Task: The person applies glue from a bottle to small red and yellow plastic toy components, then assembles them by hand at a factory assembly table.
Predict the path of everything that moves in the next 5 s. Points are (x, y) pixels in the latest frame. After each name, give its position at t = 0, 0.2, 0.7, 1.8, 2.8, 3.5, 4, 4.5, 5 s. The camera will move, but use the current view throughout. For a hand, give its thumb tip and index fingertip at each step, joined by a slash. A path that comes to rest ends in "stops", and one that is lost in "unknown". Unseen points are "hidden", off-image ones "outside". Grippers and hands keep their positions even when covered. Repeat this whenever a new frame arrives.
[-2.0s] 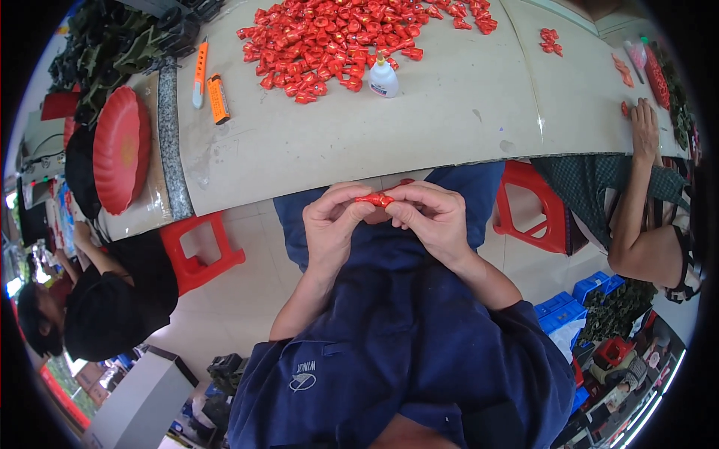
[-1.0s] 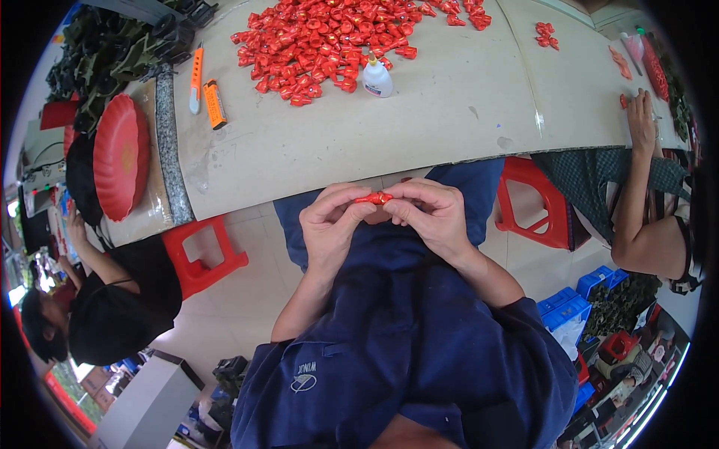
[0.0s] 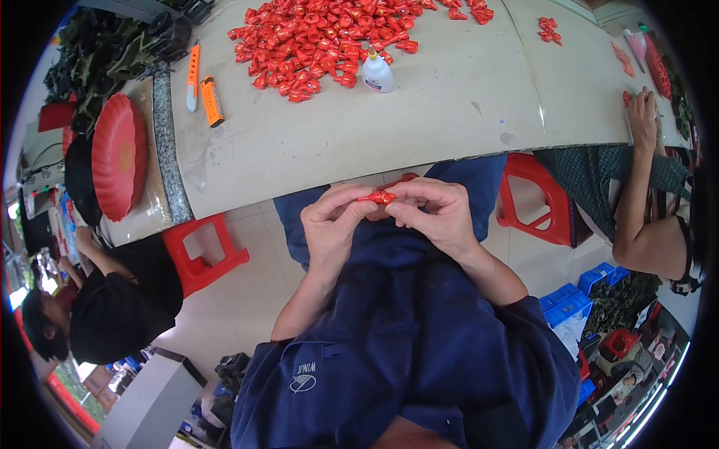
red plastic toy cone: (388, 198) (389, 196) (387, 197) (401, 182) (457, 127) (447, 104) (438, 94) (440, 86) (441, 86)
left hand: (370, 205)/(368, 190) (370, 205)/(369, 190) (367, 202)/(369, 189) (351, 184)/(370, 188) (353, 182)/(366, 194) (350, 183)/(363, 195) stops
right hand: (393, 206)/(388, 194) (394, 205)/(388, 192) (395, 199)/(387, 194) (420, 173)/(405, 185) (477, 127)/(454, 125) (458, 115)/(448, 101) (450, 93)/(442, 93) (446, 76)/(447, 83) (441, 93)/(445, 73)

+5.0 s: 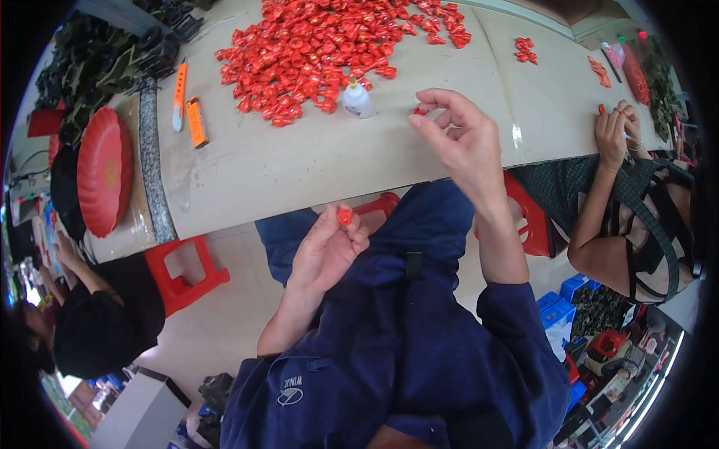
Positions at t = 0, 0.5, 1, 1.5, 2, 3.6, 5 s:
red plastic toy cone: (345, 216) (325, 218) (336, 211) stops
white glue bottle with yellow nozzle: (357, 100) (379, 118) (412, 227) (396, 230) (393, 232) (401, 229) (410, 232)
right hand: (418, 118)/(422, 98) (368, 131)/(378, 101) (396, 236)/(404, 200) (383, 243)/(390, 210) (383, 243)/(386, 211) (390, 239)/(396, 208) (397, 241)/(402, 212)

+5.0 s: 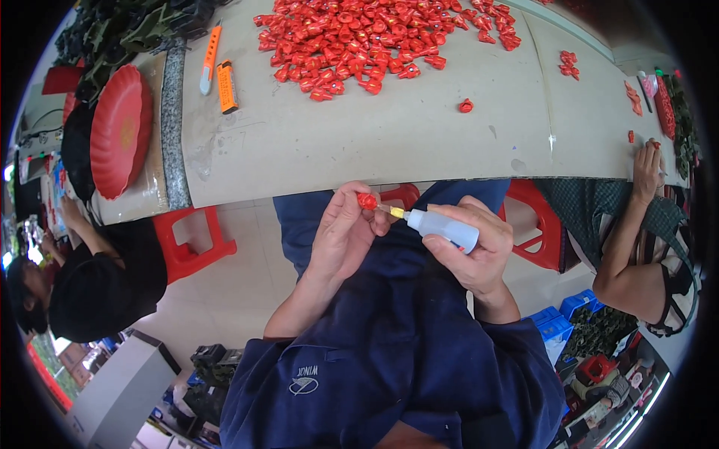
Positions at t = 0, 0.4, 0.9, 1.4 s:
white glue bottle with yellow nozzle: (443, 229) (426, 128) (404, 113) (404, 113)
right hand: (427, 237)/(438, 207) (417, 136)/(427, 111) (499, 109)/(492, 95) (472, 111)/(465, 103)

